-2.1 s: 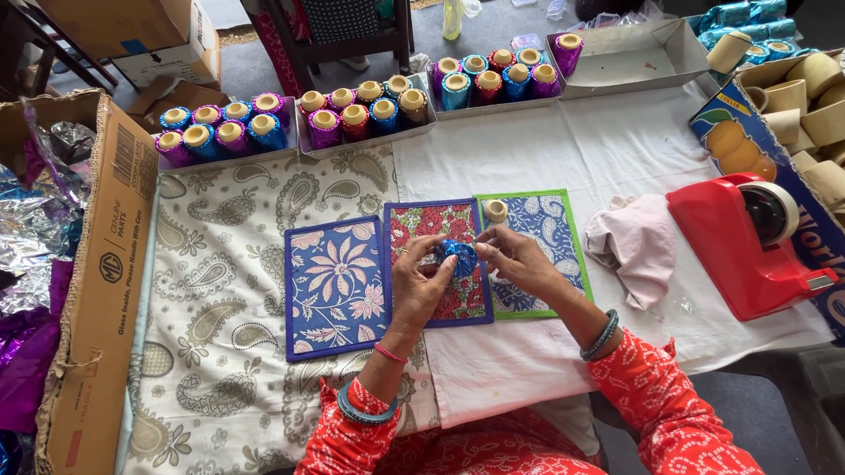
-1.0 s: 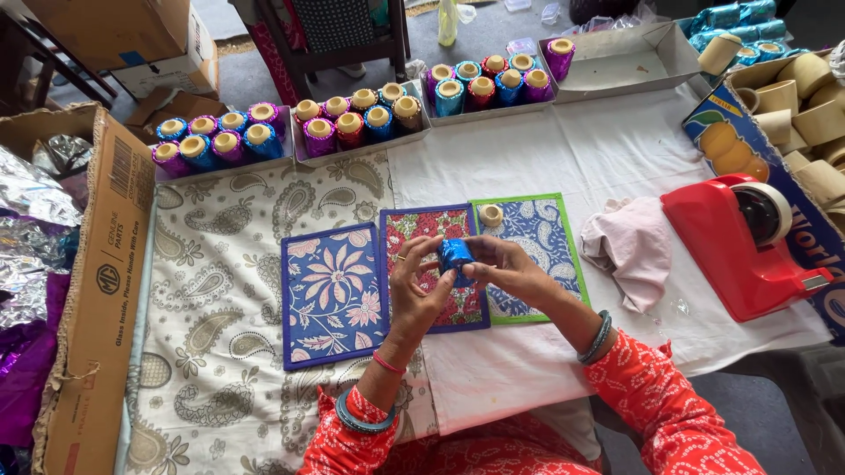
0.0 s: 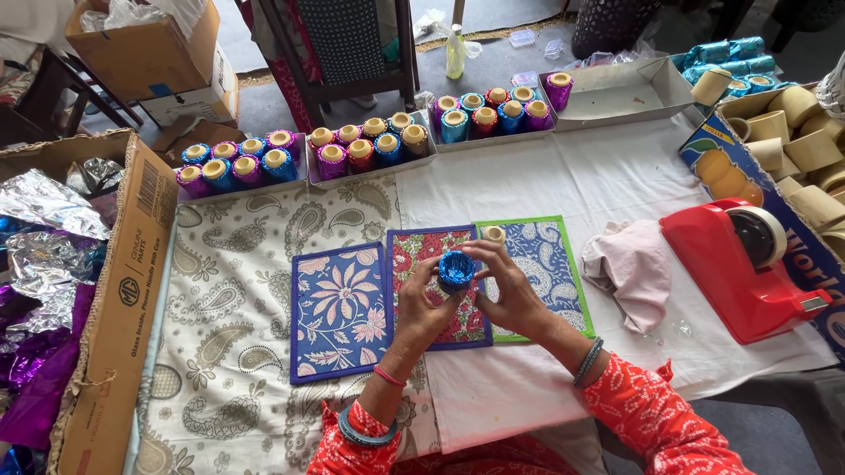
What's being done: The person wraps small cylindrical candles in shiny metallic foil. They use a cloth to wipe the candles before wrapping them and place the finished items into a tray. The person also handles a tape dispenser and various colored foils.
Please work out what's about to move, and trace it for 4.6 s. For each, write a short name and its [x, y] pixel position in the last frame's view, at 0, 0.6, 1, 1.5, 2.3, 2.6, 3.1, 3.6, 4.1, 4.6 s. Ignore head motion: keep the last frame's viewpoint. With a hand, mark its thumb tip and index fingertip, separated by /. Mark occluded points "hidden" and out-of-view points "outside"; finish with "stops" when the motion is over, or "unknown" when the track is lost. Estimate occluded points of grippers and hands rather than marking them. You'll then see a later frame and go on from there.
blue foil-wrapped cylinder: [456, 270] [444, 271] [446, 270] [449, 273] [451, 270] [451, 272] [437, 266] [433, 267] stops
small beige candle insert: [494, 236] [494, 236] [494, 236] [494, 236] [494, 236] [492, 231] [463, 235] [435, 261] stops
left hand: [468, 290]/[449, 256] [456, 292]/[437, 252] [451, 293]/[435, 250] [426, 272]/[427, 256] [439, 263]/[434, 249] [477, 294]/[433, 236] [459, 281]/[429, 250] [455, 282]/[428, 250] stops
right hand: [474, 291]/[461, 252] [450, 301]/[442, 273] [444, 300]/[441, 275] [467, 266]/[466, 253] [481, 247]/[483, 237] [489, 243]/[493, 223] [465, 247]/[465, 221] [441, 271]/[436, 250] [440, 273]/[437, 250] [437, 273]/[430, 261]

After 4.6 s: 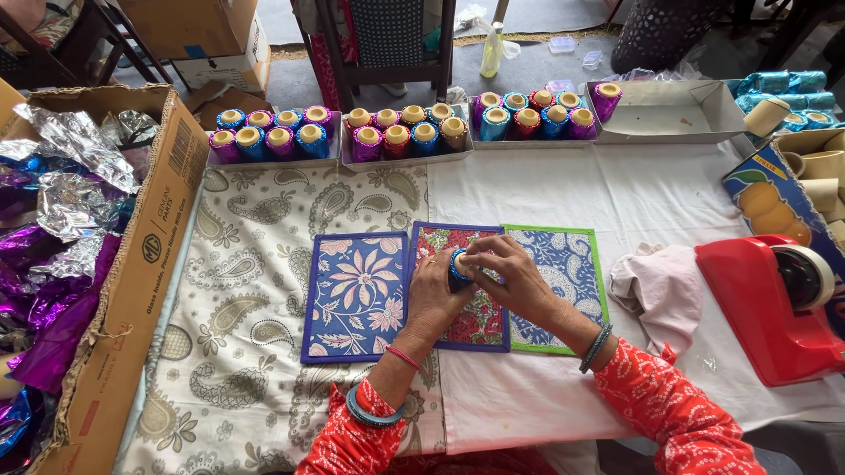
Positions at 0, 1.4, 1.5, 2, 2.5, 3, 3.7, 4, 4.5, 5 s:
blue foil-wrapped cylinder: [459, 269] [466, 271] [467, 268] [460, 267] [460, 265] [460, 268] [488, 228] [602, 120] [622, 103] [614, 113]
small beige candle insert: [466, 264] [467, 266] [467, 263] [462, 263] [462, 262] [464, 263] [492, 223] [606, 114] [626, 96] [616, 107]
left hand: [478, 288]/[456, 252] [476, 291]/[455, 236] [459, 284]/[448, 231] [457, 267]/[449, 238] [457, 267]/[450, 242] [473, 281]/[464, 251] [464, 266]/[449, 235] [468, 274]/[458, 247] [468, 277]/[461, 258] [467, 279]/[460, 259]
right hand: [467, 276]/[461, 263] [499, 258]/[483, 233] [497, 271]/[479, 233] [465, 292]/[462, 236] [463, 293]/[460, 238] [468, 289]/[461, 238] [481, 251]/[493, 203] [580, 136]/[610, 99] [606, 117]/[634, 89] [609, 122]/[621, 93]

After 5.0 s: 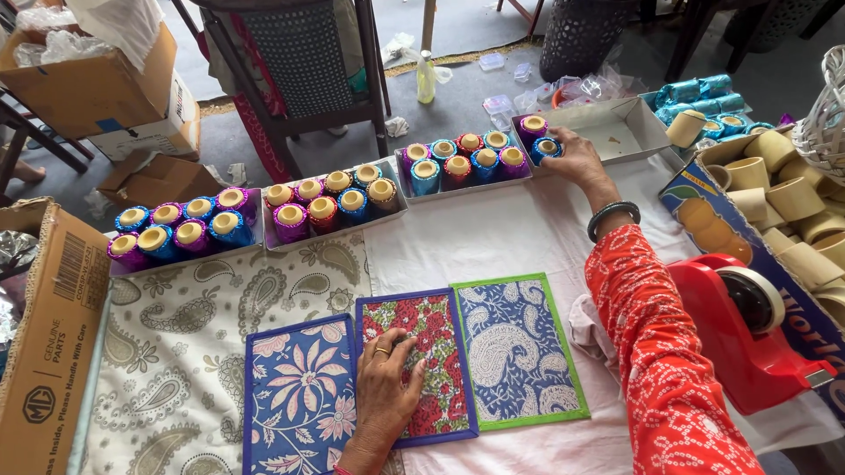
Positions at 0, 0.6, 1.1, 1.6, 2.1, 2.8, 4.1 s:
pale pink cloth: [589, 326] [589, 326] [589, 326] [606, 336] [582, 323] [570, 313] [604, 312]
right hand: [543, 162]/[550, 131] [542, 152]/[552, 137] [551, 144]/[563, 125] [603, 352]/[588, 297] [571, 303]/[568, 281] [540, 285]/[537, 271] [824, 248]/outside

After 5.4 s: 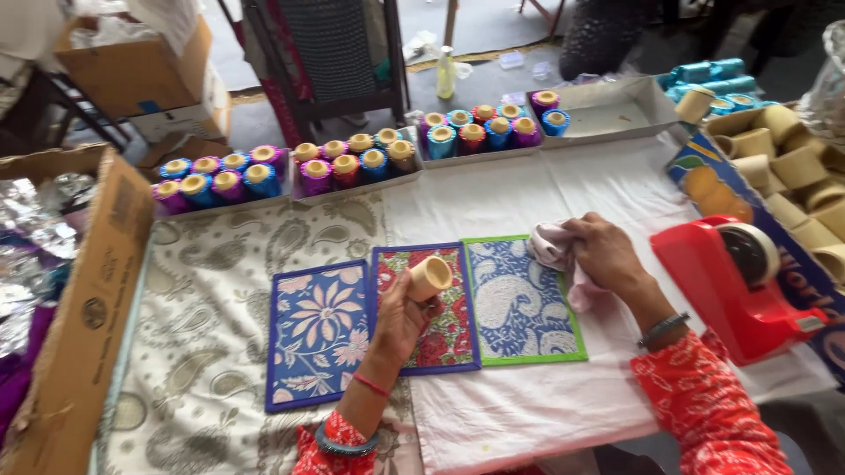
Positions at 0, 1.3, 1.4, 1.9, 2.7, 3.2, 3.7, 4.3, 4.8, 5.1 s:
pale pink cloth: [560, 253] [455, 304] [455, 304] [450, 305] [435, 275] [440, 273] [443, 276] [466, 299] [465, 300] [436, 271]
left hand: [402, 272]/[422, 270] [405, 276]/[420, 264] [437, 293]/[419, 260] [416, 283]/[410, 263] [412, 282]/[423, 270] [420, 281]/[421, 263] [413, 278]/[423, 264] [430, 293]/[428, 258] [432, 295]/[427, 265] [419, 283]/[424, 278]
right hand: [568, 246]/[557, 228] [435, 291]/[443, 268] [440, 276]/[444, 261] [437, 288]/[439, 267] [443, 292]/[434, 268] [447, 284]/[439, 265] [448, 284]/[440, 264] [452, 273]/[440, 258] [449, 276]/[440, 263] [445, 286]/[440, 263]

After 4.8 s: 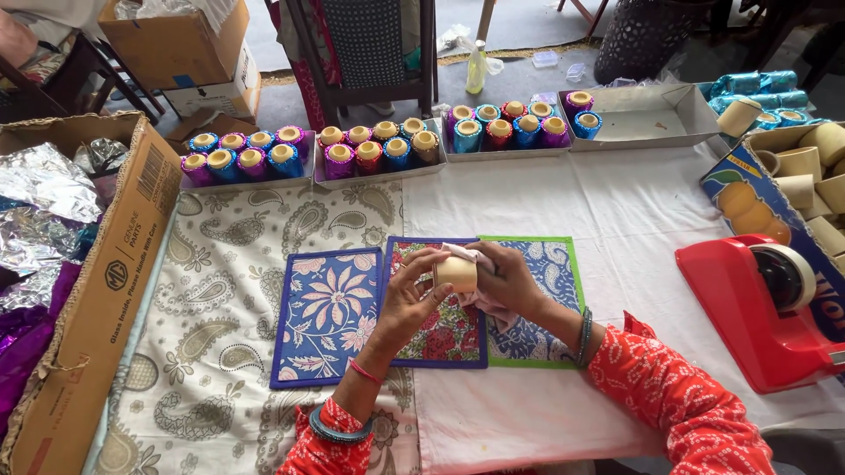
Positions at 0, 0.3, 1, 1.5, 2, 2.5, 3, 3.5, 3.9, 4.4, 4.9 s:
pale pink cloth: [486, 293] [458, 262] [485, 289] [485, 291] [464, 264] [463, 262] [486, 300] [479, 283] [458, 301] [481, 307] [488, 302]
bare beige cylinder: [456, 274] [448, 276] [456, 272] [455, 272] [449, 281] [448, 280] [448, 275] [437, 274] [430, 287] [439, 276] [442, 277]
left hand: [452, 286]/[449, 255] [440, 273]/[445, 268] [451, 288]/[446, 248] [447, 289]/[446, 250] [451, 293]/[447, 260] [452, 291]/[447, 260] [457, 298]/[450, 258] [435, 277]/[433, 257] [412, 264]/[435, 276] [444, 285]/[432, 256] [460, 295]/[446, 258]
right hand: [470, 268]/[463, 253] [466, 278]/[462, 254] [475, 268]/[468, 249] [470, 267]/[463, 254] [472, 276]/[461, 255] [470, 277]/[460, 256] [465, 269]/[453, 259] [463, 263]/[461, 260] [449, 320]/[448, 301] [463, 282]/[455, 283] [479, 270]/[464, 264]

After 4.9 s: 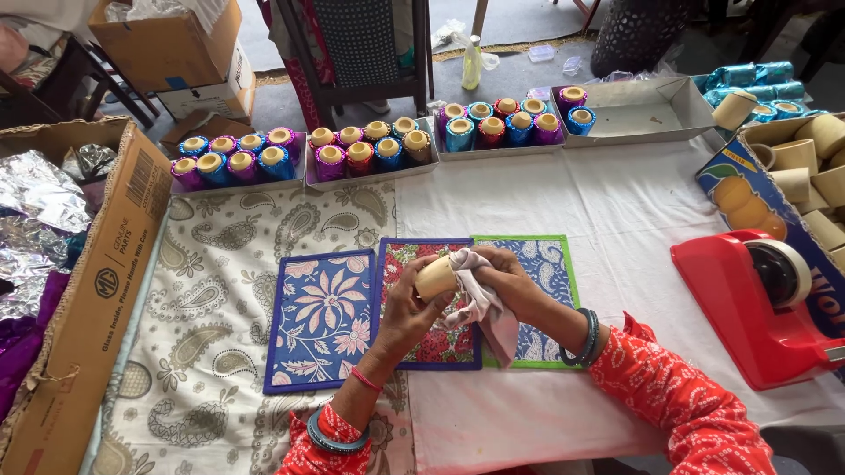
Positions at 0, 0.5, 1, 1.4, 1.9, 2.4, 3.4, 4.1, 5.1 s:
pale pink cloth: [483, 301] [474, 321] [486, 242] [463, 256] [464, 265] [451, 267] [457, 280] [479, 280] [451, 282]
bare beige cylinder: [436, 277] [426, 296] [419, 279] [447, 279] [424, 273] [424, 276] [432, 276] [450, 276] [438, 281]
left hand: [454, 294]/[439, 257] [416, 270]/[432, 283] [393, 264]/[423, 276] [429, 278]/[448, 276] [441, 283]/[430, 271] [437, 281]/[429, 264] [442, 287]/[441, 282] [446, 294]/[446, 290] [442, 289]/[444, 281]
right hand: [473, 269]/[458, 262] [460, 301]/[446, 302] [485, 236]/[477, 234] [447, 278]/[446, 247] [442, 290]/[444, 255] [441, 296]/[444, 252] [444, 302]/[443, 250] [451, 308]/[437, 266] [443, 307]/[438, 257]

